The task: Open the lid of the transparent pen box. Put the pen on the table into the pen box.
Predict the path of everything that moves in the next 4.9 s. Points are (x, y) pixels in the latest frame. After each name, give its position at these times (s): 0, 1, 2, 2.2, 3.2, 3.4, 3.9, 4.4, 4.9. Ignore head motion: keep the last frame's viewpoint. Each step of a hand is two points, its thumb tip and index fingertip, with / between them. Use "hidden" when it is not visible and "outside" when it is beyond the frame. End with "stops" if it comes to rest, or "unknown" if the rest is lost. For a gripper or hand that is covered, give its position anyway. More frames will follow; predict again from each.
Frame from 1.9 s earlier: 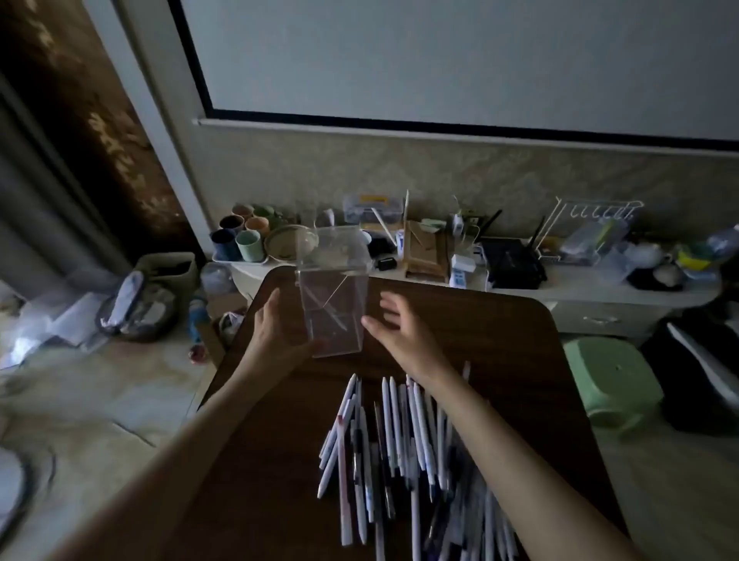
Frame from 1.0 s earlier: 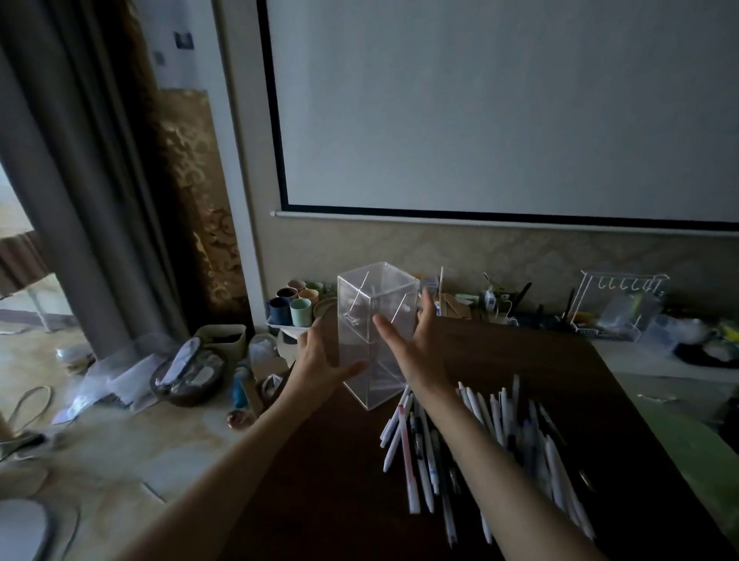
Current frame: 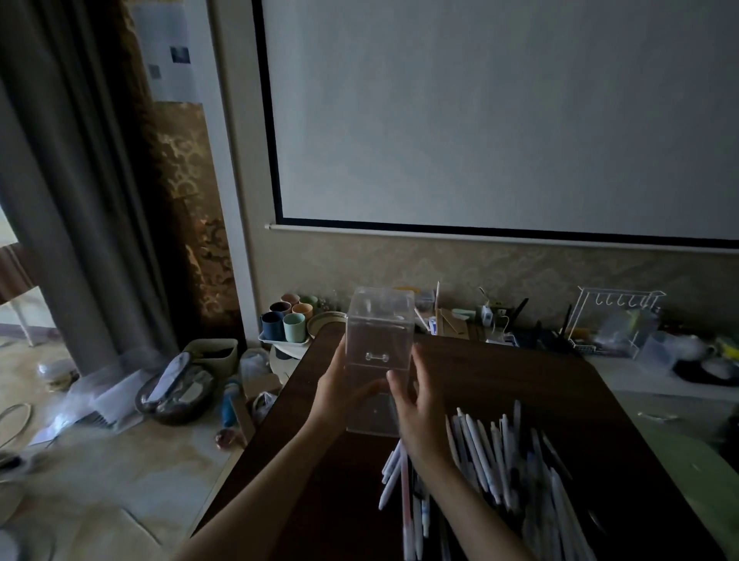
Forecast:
bunch of white and black pens: hidden hidden (486, 466) (475, 450) (437, 267) (390, 279) (382, 397) stops
white pen with red tip: (406, 509) (406, 509) (395, 469) (400, 468) (299, 407) (297, 404) (319, 411) (371, 314) (403, 382)
white pen: hidden hidden (413, 460) (410, 457) (321, 345) (318, 341) (350, 343) (412, 313) hidden
left hand: (388, 390)/(363, 329) (393, 400)/(340, 347) (408, 490)/(391, 488) (401, 484)/(389, 476) (312, 386)/(322, 395) (311, 377)/(317, 391) (335, 383)/(341, 399) (385, 310)/(375, 310) (419, 448)/(384, 464)
right hand: (385, 371)/(412, 338) (426, 341)/(427, 319) (477, 479)/(499, 449) (466, 474)/(493, 458) (442, 243)/(438, 240) (390, 260)/(394, 260) (364, 316)/(354, 337) (405, 307)/(409, 316) (469, 431)/(484, 440)

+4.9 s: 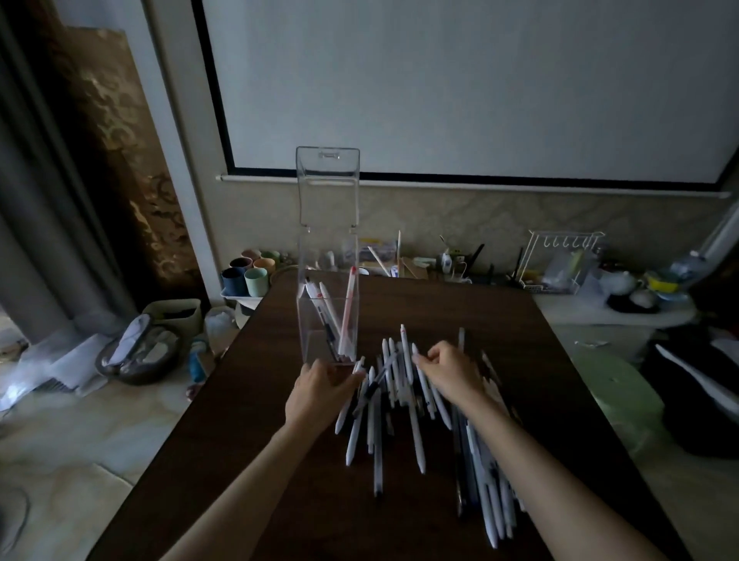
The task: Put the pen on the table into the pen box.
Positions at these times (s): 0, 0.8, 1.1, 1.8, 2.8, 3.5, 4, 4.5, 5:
small bunch of white and dark pens: (351, 396) (354, 380) (340, 352) (331, 280) hidden hidden hidden hidden hidden
pair of white pens: (430, 387) (426, 393) (433, 389) (437, 348) hidden hidden hidden hidden hidden
bunch of white and grey pens: hidden hidden (361, 424) (361, 424) (361, 424) (361, 424) (349, 421) (319, 388) (256, 334)
bunch of white pens: hidden hidden hidden (387, 372) (387, 372) (393, 370) (383, 372) (408, 351) (332, 212)
left hand: (366, 368)/(336, 386) (355, 385)/(350, 404) (347, 368)/(347, 388) (342, 264)/(321, 270) (332, 326)/(318, 301) (375, 403)/(344, 397) (356, 411)/(337, 408) (330, 374)/(335, 386) (265, 322)/(277, 329)
right hand: (414, 352)/(428, 360) (411, 378)/(422, 387) (415, 359)/(422, 378) (433, 303)/(429, 319) (407, 313)/(415, 315) (400, 356)/(405, 366) (373, 371)/(392, 378) (398, 338)/(386, 347) (321, 205)/(318, 207)

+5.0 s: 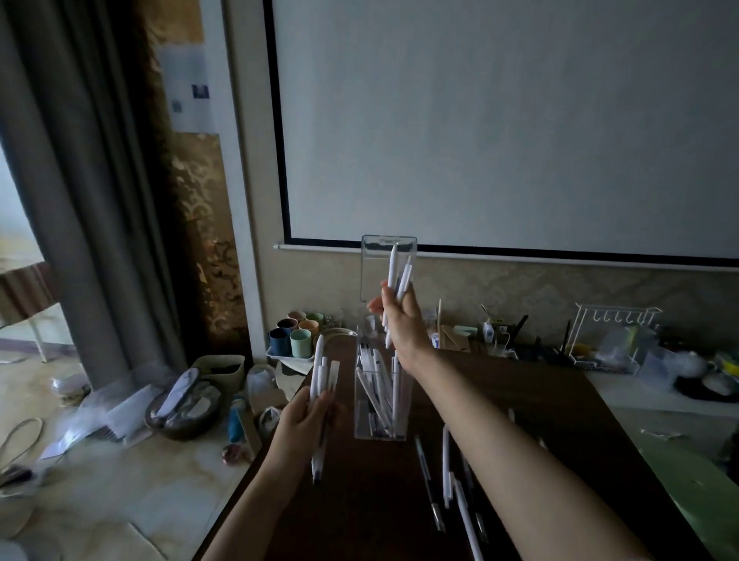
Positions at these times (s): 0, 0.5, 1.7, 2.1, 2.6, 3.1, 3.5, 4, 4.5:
bunch of white and grey pens: (321, 405) (338, 337) hidden hidden hidden hidden hidden hidden hidden
bunch of white pens: (396, 295) (383, 387) hidden hidden hidden hidden hidden hidden hidden
white and black pen pair: (436, 474) (436, 474) (436, 474) (429, 470) (409, 469) (369, 302) hidden hidden hidden
small bunch of white and black pens: (468, 515) (468, 515) (479, 520) (479, 500) (456, 476) (423, 308) (390, 363) hidden hidden
left hand: (328, 392)/(339, 400) (343, 330)/(354, 331) (455, 467)/(413, 459) (437, 481)/(405, 469) (412, 467)/(408, 493) (374, 311)/(376, 325) (373, 348)/(367, 330) (452, 494)/(449, 489) (514, 549)/(512, 542)
right hand: (384, 287)/(380, 288) (429, 323)/(425, 320) (463, 483)/(477, 475) (460, 482)/(484, 486) (445, 463)/(450, 472) (420, 310)/(418, 315) (399, 341)/(406, 321) (552, 457)/(560, 458) (553, 501)/(580, 518)

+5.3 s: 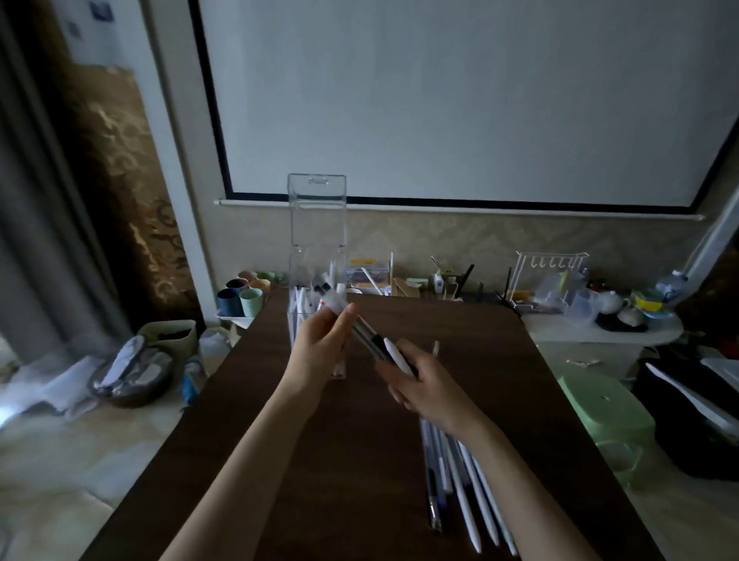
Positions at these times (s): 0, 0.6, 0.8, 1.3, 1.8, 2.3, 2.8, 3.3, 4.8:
bunch of grey and white pens: (367, 332) (356, 280) (335, 282) hidden hidden hidden hidden hidden hidden
translucent pen with dark tip: (435, 350) (435, 350) (435, 350) (435, 350) (426, 360) (391, 406) (381, 464) (361, 465) (293, 286)
bunch of white pens: hidden hidden hidden hidden (487, 486) (487, 486) (481, 462) (481, 440) (376, 228)
left hand: (354, 306)/(353, 332) (310, 289)/(295, 284) (304, 307)/(289, 298) (317, 379)/(310, 364) (361, 412)/(365, 409) (383, 371)/(403, 385) (393, 407)/(399, 424) (373, 411)/(381, 426) (311, 293)/(301, 288)
right hand: (375, 359)/(373, 359) (363, 267)/(360, 283) (337, 258)/(339, 278) (385, 294)/(380, 305) (421, 365)/(431, 372) (397, 410)/(398, 422) (457, 440)/(477, 429) (467, 416)/(479, 421) (380, 213)/(378, 224)

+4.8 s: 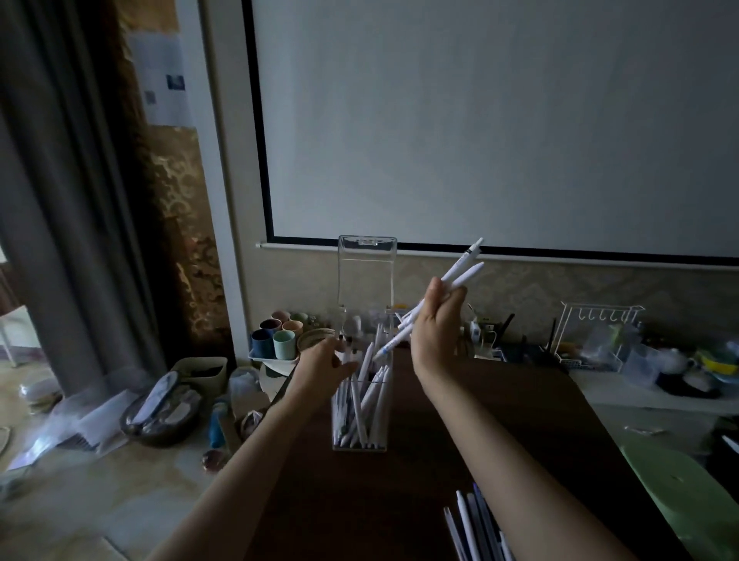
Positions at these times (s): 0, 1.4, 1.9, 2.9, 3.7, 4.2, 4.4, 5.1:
bunch of white pens: (433, 298) (365, 372) hidden hidden hidden hidden hidden hidden
bunch of white and clear pens: (465, 532) (465, 532) (457, 539) (437, 506) (350, 403) (347, 304) (349, 337) (338, 322)
clear pens, one blue-capped: hidden (499, 535) (506, 513) (529, 492) (468, 425) (461, 427) (461, 430) (479, 450)
white pen: outside outside outside outside (481, 527) (468, 519) (469, 524) (484, 534)
left hand: (357, 359)/(346, 352) (389, 495)/(377, 485) outside/(444, 526) (471, 540)/(445, 526) (368, 415)/(374, 414) (364, 309)/(361, 311) (360, 341)/(360, 332) (348, 309)/(347, 314)
right hand: (436, 280)/(433, 291) (494, 456)/(492, 451) (504, 529)/(525, 528) (529, 514)/(515, 510) (459, 443)/(447, 448) (452, 444)/(441, 448) (452, 447)/(442, 451) (465, 465)/(458, 469)

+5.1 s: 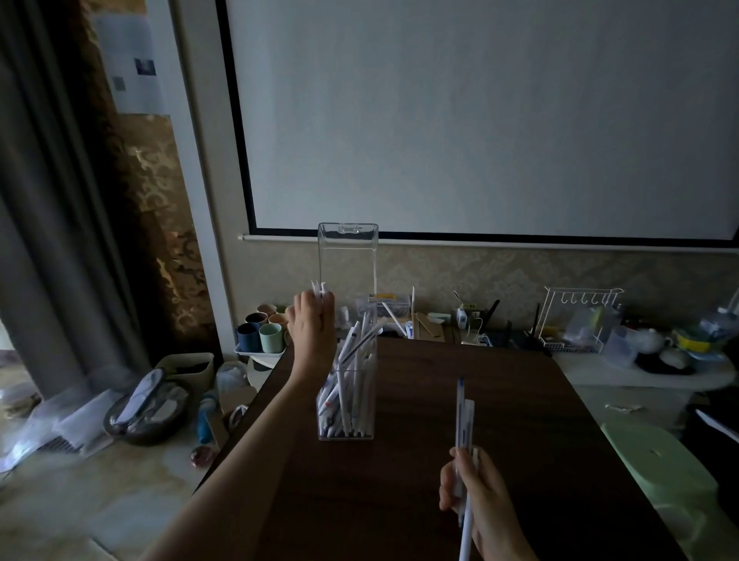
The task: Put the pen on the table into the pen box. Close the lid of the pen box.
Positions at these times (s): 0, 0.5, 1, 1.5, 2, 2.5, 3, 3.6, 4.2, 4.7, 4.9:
clear pens, one blue-capped: (463, 434) (401, 404) (343, 407) (302, 307) (326, 323) (347, 340) (351, 341) hidden hidden hidden hidden
white pen: (469, 515) (430, 507) (392, 502) (405, 331) (361, 340) hidden hidden hidden hidden hidden hidden
left hand: (330, 298)/(329, 304) (362, 400)/(371, 397) (350, 393)/(359, 402) (307, 289)/(306, 304) (337, 324)/(325, 327) (336, 341)/(323, 320) (358, 337)/(353, 330) (337, 359)/(327, 315) (337, 389)/(329, 356) (333, 384)/(313, 344) (340, 390)/(331, 350)
right hand: (450, 449)/(443, 453) (400, 431)/(389, 438) (361, 424)/(347, 431) (430, 293)/(420, 302) (355, 329)/(364, 310) (377, 335)/(364, 306) (371, 326)/(355, 306) (368, 354)/(334, 333) (370, 258)/(371, 259) (372, 328)/(377, 299) (372, 329)/(378, 300)

